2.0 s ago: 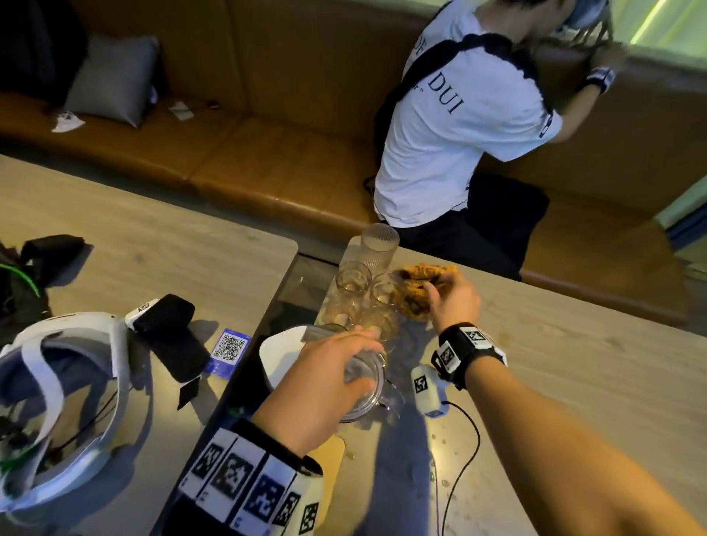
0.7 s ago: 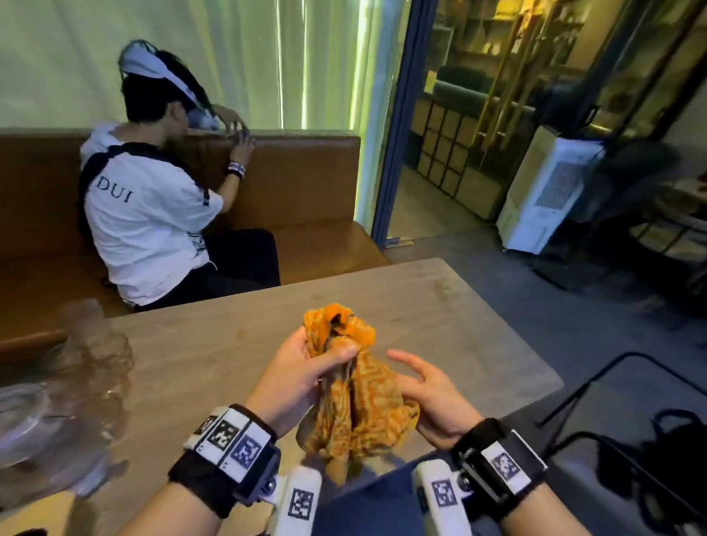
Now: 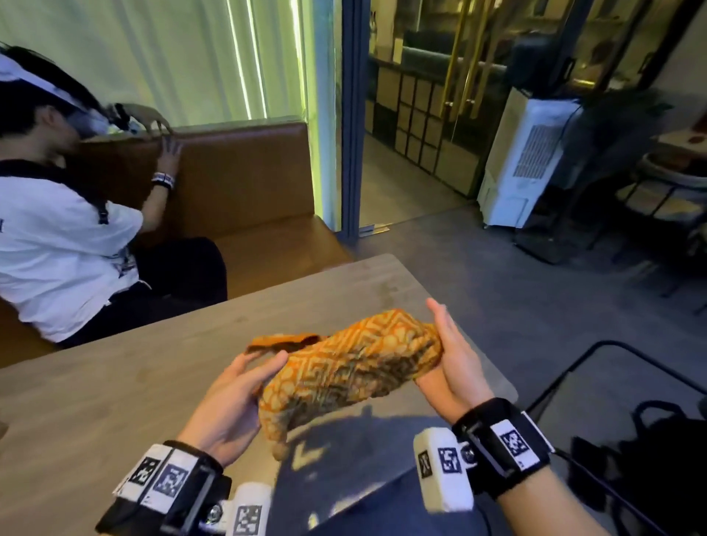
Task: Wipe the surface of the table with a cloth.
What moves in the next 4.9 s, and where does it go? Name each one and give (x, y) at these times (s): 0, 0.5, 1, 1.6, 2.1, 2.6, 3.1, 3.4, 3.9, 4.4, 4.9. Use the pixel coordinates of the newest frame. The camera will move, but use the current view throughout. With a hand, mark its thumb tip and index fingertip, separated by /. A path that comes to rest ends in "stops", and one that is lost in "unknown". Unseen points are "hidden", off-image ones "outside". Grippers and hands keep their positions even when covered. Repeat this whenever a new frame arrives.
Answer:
orange patterned cloth: (348, 369) (359, 309) (413, 280) (424, 300) (428, 275) (409, 298) (418, 300) (418, 257) (375, 266) (382, 271) (395, 270)
left hand: (289, 358)/(292, 347) (300, 291)/(295, 267) (367, 258)/(363, 266) (422, 306)/(406, 303) (387, 258)/(373, 251) (408, 302)/(406, 290) (393, 279)/(409, 281) (379, 303)/(365, 283) (364, 326)/(351, 296) stops
right hand: (421, 315)/(417, 303) (426, 269)/(427, 246) (465, 232)/(451, 218) (452, 280)/(433, 293) (476, 245)/(464, 230) (415, 283)/(410, 295) (401, 284)/(388, 298) (407, 256)/(409, 249) (360, 270)/(360, 260) (376, 277)/(370, 267) (379, 272)/(384, 260)

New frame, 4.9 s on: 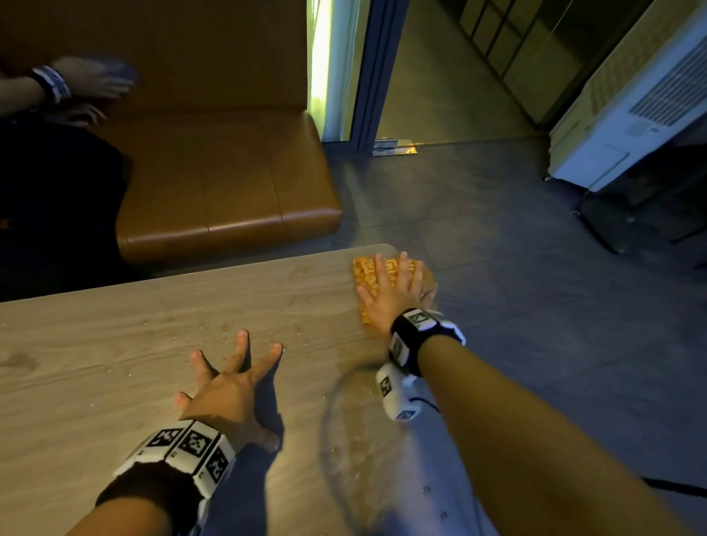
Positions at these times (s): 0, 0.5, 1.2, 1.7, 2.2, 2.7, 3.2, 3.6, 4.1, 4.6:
orange patterned cloth: (391, 287) (381, 370) (405, 459) outside outside (461, 449) (358, 264) (416, 418) outside outside
left hand: (277, 449)/(280, 346) (283, 461)/(271, 360) outside/(274, 466) outside/(270, 462) outside/(268, 466) outside/(272, 468) outside/(273, 466) outside/(268, 475) outside outside
right hand: (358, 288)/(376, 258) (362, 392)/(360, 341) (383, 485)/(382, 415) outside/(414, 482) outside (462, 492)/(462, 421) (363, 286)/(340, 261) (433, 445)/(388, 411) outside outside

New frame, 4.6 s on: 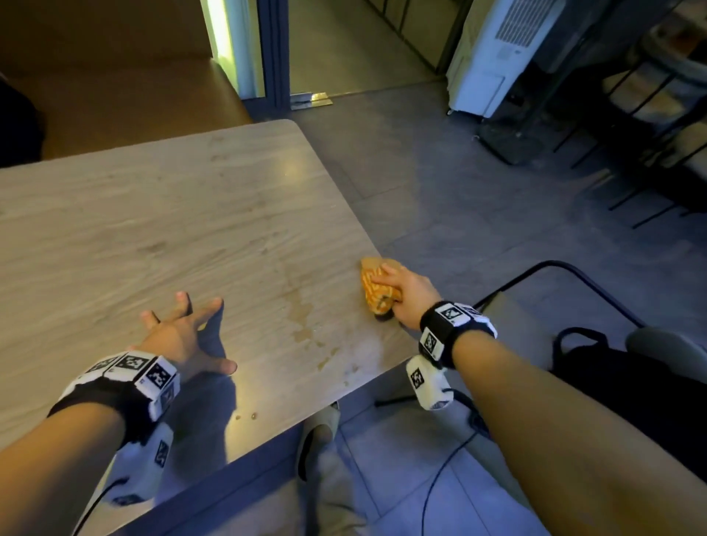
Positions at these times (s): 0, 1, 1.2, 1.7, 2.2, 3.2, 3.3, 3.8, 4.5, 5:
orange patterned cloth: (381, 286) (307, 370) (333, 293) (281, 294) (276, 207) (225, 176) (245, 148) (219, 136) (257, 243) (271, 208)
left hand: (236, 368)/(217, 298) (237, 370)/(221, 300) (237, 367)/(221, 299) (208, 325)/(196, 274) (177, 279)/(153, 219) (174, 282)/(152, 217) (173, 282)/(152, 218) (173, 280)/(151, 217) (173, 277)/(152, 218) (203, 373)/(191, 293)
right hand: (392, 297)/(371, 272) (304, 411)/(282, 370) (299, 305)/(309, 272) (270, 331)/(252, 302) (255, 231)/(252, 201) (218, 199)/(202, 177) (229, 170)/(225, 146) (230, 138)/(211, 115) (272, 264)/(237, 250) (287, 219)/(254, 204)

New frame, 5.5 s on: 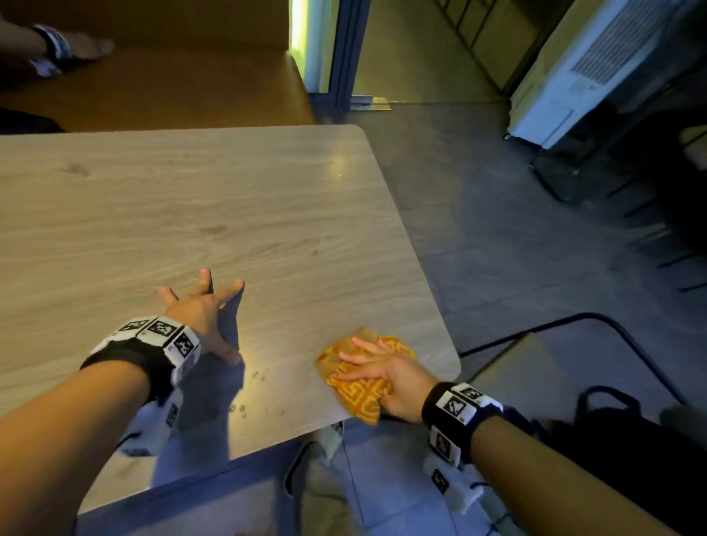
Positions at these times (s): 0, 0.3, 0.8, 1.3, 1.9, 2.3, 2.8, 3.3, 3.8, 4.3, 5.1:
orange patterned cloth: (360, 372) (374, 475) (343, 448) (332, 364) (260, 364) (252, 324) (258, 238) (280, 170) (236, 153) (206, 166) (260, 280)
left hand: (244, 361)/(240, 279) (245, 362)/(239, 280) (243, 363)/(239, 281) (187, 340)/(190, 274) (173, 336)/(172, 279) (172, 331)/(173, 280) (158, 258)/(152, 192) (155, 259)/(154, 195) (157, 258)/(155, 195) (157, 255)/(153, 191) (161, 260)/(147, 200)
right hand: (370, 389)/(339, 374) (375, 480)/(357, 465) (357, 469)/(320, 440) (272, 397)/(298, 339) (242, 405)/(220, 373) (235, 364)/(217, 336) (246, 266)/(235, 249) (249, 174)/(263, 158) (205, 177)/(211, 157) (217, 184)/(187, 157) (272, 305)/(238, 281)

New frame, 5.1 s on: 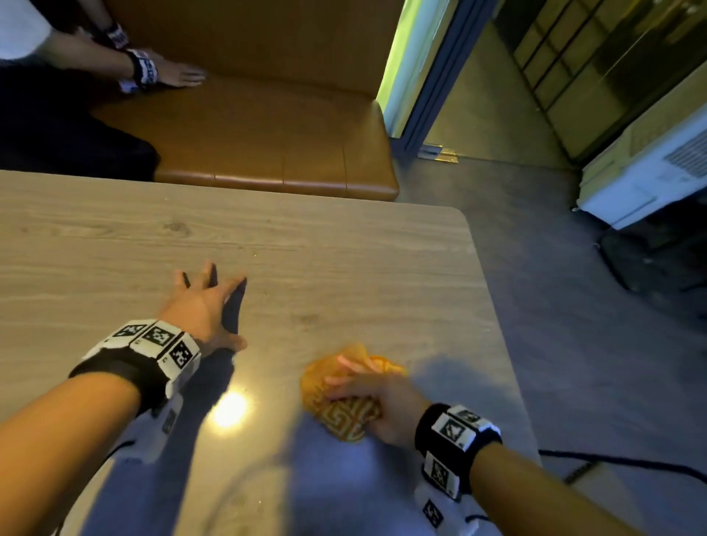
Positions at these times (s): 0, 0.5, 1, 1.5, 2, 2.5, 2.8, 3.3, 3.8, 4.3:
orange patterned cloth: (347, 390) (391, 317) outside outside outside outside (328, 438) (274, 405) (278, 338) (314, 240)
left hand: (249, 350)/(243, 274) (198, 433)/(220, 338) (196, 436)/(215, 343) (197, 436)/(216, 343) (198, 434)/(214, 343) (196, 435)/(212, 346) (196, 439)/(215, 349) (194, 435)/(215, 345) (176, 327)/(172, 251) (173, 329)/(182, 263)
right hand: (355, 423)/(325, 389) (394, 340)/(373, 307) outside/(336, 522) outside/(446, 532) outside outside (284, 445)/(294, 399) (246, 444)/(232, 404) (266, 369)/(252, 338) (289, 249)/(295, 224)

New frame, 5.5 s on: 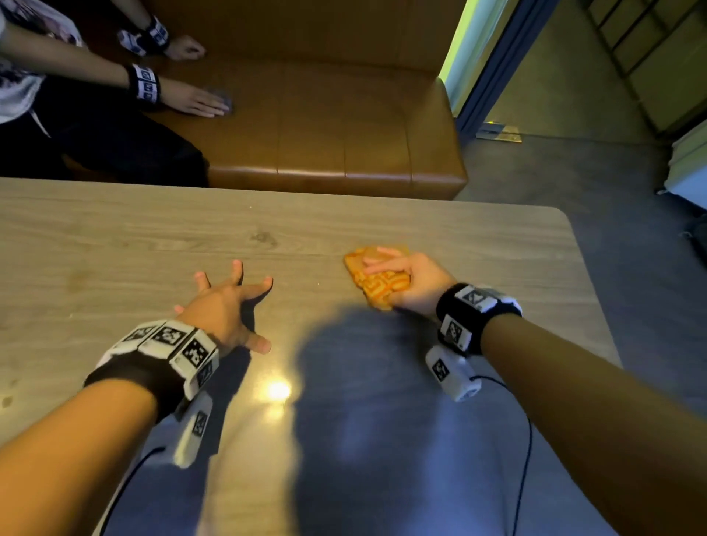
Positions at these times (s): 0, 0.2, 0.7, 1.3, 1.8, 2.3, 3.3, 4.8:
orange patterned cloth: (377, 275) (375, 382) (424, 362) outside outside outside (308, 411) (338, 202)
left hand: (265, 351)/(269, 277) (265, 349)/(263, 284) (222, 521)/(234, 396) (218, 530)/(238, 400) (218, 535)/(225, 416) (187, 513)/(221, 417) (195, 417)/(212, 325) (192, 398)/(215, 296)
right hand: (380, 303)/(361, 272) (378, 414)/(354, 381) (424, 390)/(417, 344) outside outside outside/(311, 517) (258, 445)/(268, 382) (331, 216)/(333, 182)

